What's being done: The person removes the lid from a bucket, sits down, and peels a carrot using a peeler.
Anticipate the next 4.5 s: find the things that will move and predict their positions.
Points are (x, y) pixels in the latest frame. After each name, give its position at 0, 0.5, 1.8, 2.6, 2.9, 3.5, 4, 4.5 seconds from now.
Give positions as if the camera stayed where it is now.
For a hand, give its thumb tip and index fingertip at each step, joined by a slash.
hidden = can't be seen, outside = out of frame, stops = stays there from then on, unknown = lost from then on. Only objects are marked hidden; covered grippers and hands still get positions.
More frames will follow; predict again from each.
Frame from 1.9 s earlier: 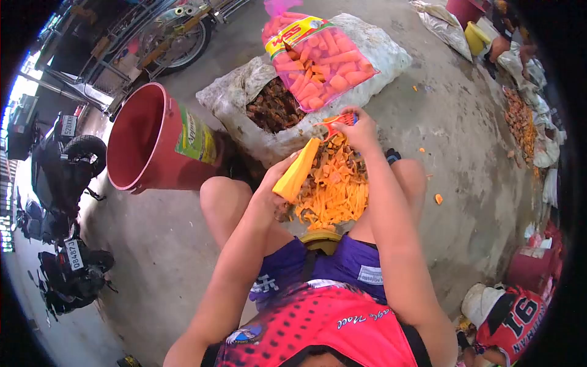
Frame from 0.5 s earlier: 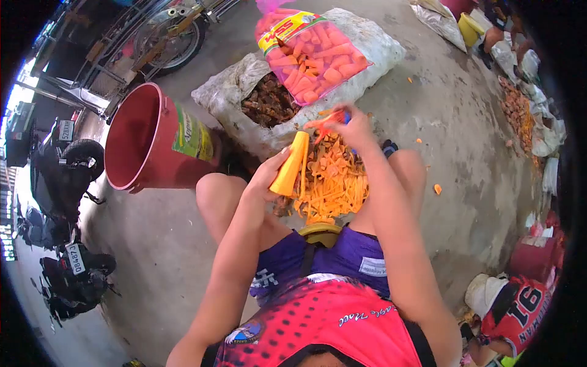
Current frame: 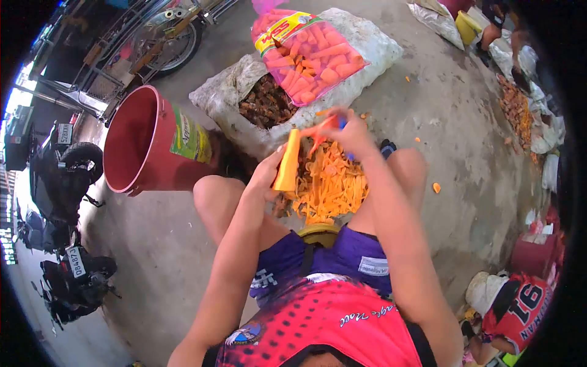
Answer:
long peeled carrot: (288, 162) (286, 162) (293, 153) (290, 158) (291, 157) (287, 161) (287, 156) (285, 150)
red-orange vegetable peeler: (321, 131) (305, 165) hidden (296, 187) (298, 186) (294, 187) (293, 186) hidden
blue-handled knife: (342, 124) (320, 152) (322, 130) (318, 137) (318, 133) (309, 144) (299, 152) (291, 168)
left hand: (282, 145)/(296, 146) (281, 144)/(297, 153) (285, 147)/(292, 132) (283, 154)/(296, 137) (285, 151)/(295, 136) (271, 138)/(293, 139) (260, 133)/(292, 136) (250, 134)/(285, 132)
right hand: (320, 135)/(327, 121) (306, 160)/(310, 144) (303, 137)/(316, 138) (299, 140)/(309, 141) (299, 141)/(310, 139) (293, 145)/(303, 150) (287, 152)/(297, 164) (275, 185)/(290, 161)

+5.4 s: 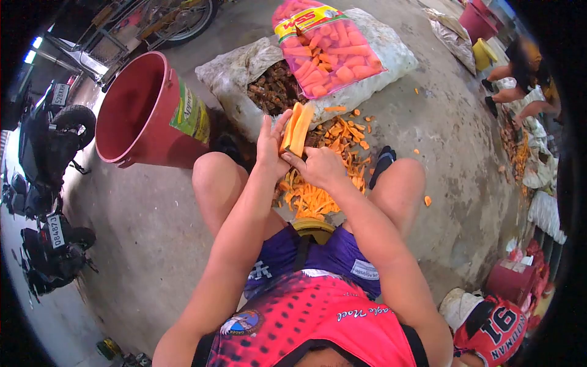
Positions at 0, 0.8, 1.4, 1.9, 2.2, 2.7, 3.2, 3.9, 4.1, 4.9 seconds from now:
long peeled carrot: (294, 130) (292, 141) (297, 143) (260, 121) (127, 92) hidden hidden hidden hidden hidden
red-orange vegetable peeler: hidden hidden hidden (280, 149) (227, 88) (318, 163) (297, 169) (289, 171) (293, 167) (334, 102)
blue-handled knife: (299, 155) (314, 149) (312, 149) (325, 146) (332, 142) (295, 142) (296, 143) (290, 138) (293, 136) (326, 123)
left hand: (264, 115)/(292, 112) (282, 124)/(286, 112) (287, 127)/(290, 120) (244, 103)/(252, 104) (182, 88)/(196, 80) (300, 132)/(312, 142) (301, 131)/(311, 145) (293, 123)/(304, 136) (298, 123)/(308, 135) (315, 117)/(324, 126)
right hand: (284, 158)/(306, 160) (290, 161)/(318, 145) (290, 161)/(316, 146) (311, 150)/(324, 157) (324, 145)/(325, 137) (344, 241)/(348, 238) (334, 290)/(330, 278) (336, 275)/(333, 269) (346, 283)/(340, 275) (334, 132)/(333, 120)

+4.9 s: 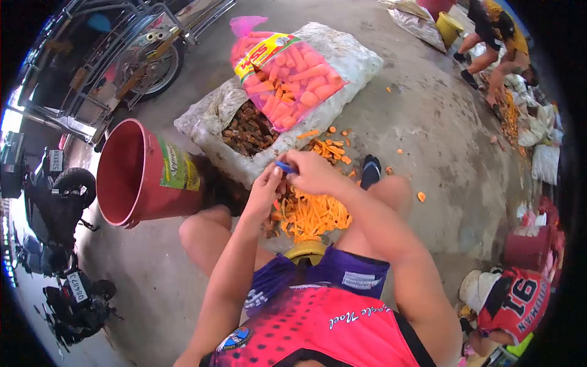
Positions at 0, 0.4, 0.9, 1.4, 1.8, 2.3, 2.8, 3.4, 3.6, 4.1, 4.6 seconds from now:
short thick carrot piece: hidden hidden hidden hidden hidden (259, 145) (269, 181) (272, 182) (271, 186) (270, 183) (278, 183)
red-orange vegetable peeler: (289, 145) (301, 112) (346, 96) (335, 100) (332, 98) (307, 144) (289, 191) (286, 198) stops
blue-handled knife: (284, 167) (323, 106) (357, 93) (341, 97) (340, 92) (314, 133) (294, 181) (288, 186) (293, 183) (297, 186) (299, 184)
left hand: (273, 165)/(285, 169) (255, 89)/(273, 80) (297, 92)/(297, 88) (308, 108)/(310, 96) (292, 98)/(294, 85) (264, 153)/(260, 131) (278, 184)/(270, 170) (279, 187)/(270, 176) (276, 190)/(271, 175) (279, 185)/(268, 175) (288, 187)/(275, 176)
right hand: (292, 174)/(290, 163) (308, 112)/(312, 110) (355, 97)/(357, 89) (343, 102)/(343, 96) (341, 98)/(342, 92) (316, 141)/(314, 132) (296, 186)/(292, 177) (290, 190)/(291, 184) (294, 190)/(295, 187) (298, 192)/(297, 186) (297, 190)/(300, 186)

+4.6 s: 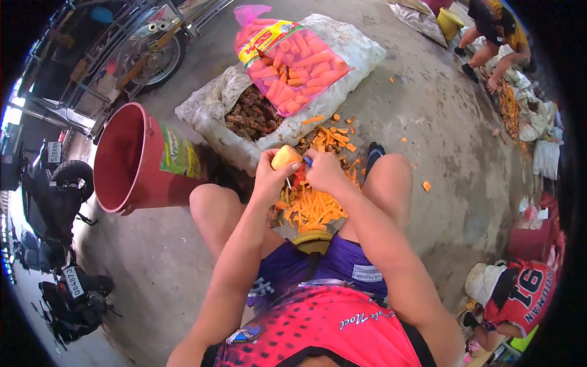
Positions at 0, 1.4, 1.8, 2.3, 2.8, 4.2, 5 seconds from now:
red-orange vegetable peeler: (298, 175) (300, 171) (305, 169) (313, 173) (311, 151) stops
blue-handled knife: (307, 161) (305, 159) (314, 155) (315, 156) (326, 137) (321, 136) (327, 133)
left hand: (297, 163)/(282, 152) (291, 161)/(275, 151) (292, 160)/(281, 147) (289, 171)/(283, 149) (292, 179)/(284, 151) (288, 180)/(285, 152) (284, 173)/(276, 148)
right hand: (306, 166)/(308, 163) (309, 165)/(306, 157) (316, 162)/(311, 153) (319, 163)/(315, 156) (308, 158)/(312, 141) (306, 154)/(310, 138) (307, 154)/(313, 136)

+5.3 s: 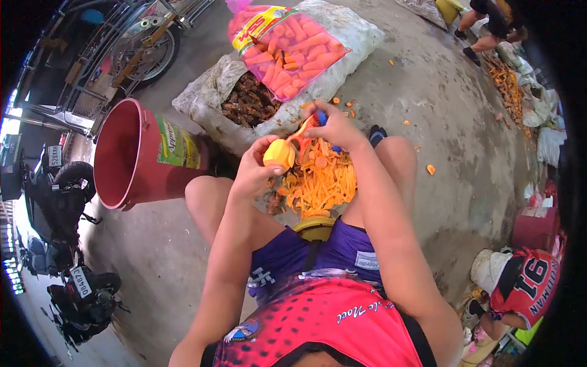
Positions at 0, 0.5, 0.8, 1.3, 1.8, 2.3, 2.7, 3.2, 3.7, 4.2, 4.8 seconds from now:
red-orange vegetable peeler: (305, 135) (305, 140) (303, 139) (305, 132) (308, 126) (309, 119) (300, 133) (300, 134) (302, 127) (301, 139) (305, 124)
blue-handled knife: (321, 117) (318, 118) (315, 121) (324, 113) (326, 110) (328, 104) (315, 114) (314, 113) (322, 110) (313, 118) (325, 108)
left hand: (282, 172)/(277, 140) (285, 172)/(276, 142) (287, 177)/(279, 145) (281, 162)/(272, 134) (282, 181)/(282, 146) (266, 174)/(270, 139) (277, 166)/(275, 137) (276, 167)/(274, 139) (271, 166)/(274, 136) (276, 160)/(276, 135) (263, 165)/(273, 134)
right hand: (305, 133)/(310, 117) (302, 141)/(307, 122) (299, 142)/(301, 122) (304, 134)/(311, 120) (307, 127)/(313, 111) (307, 119)/(314, 105) (299, 133)/(302, 115) (298, 132)/(302, 115) (302, 128)/(308, 111) (297, 140)/(299, 121) (304, 122)/(312, 108)

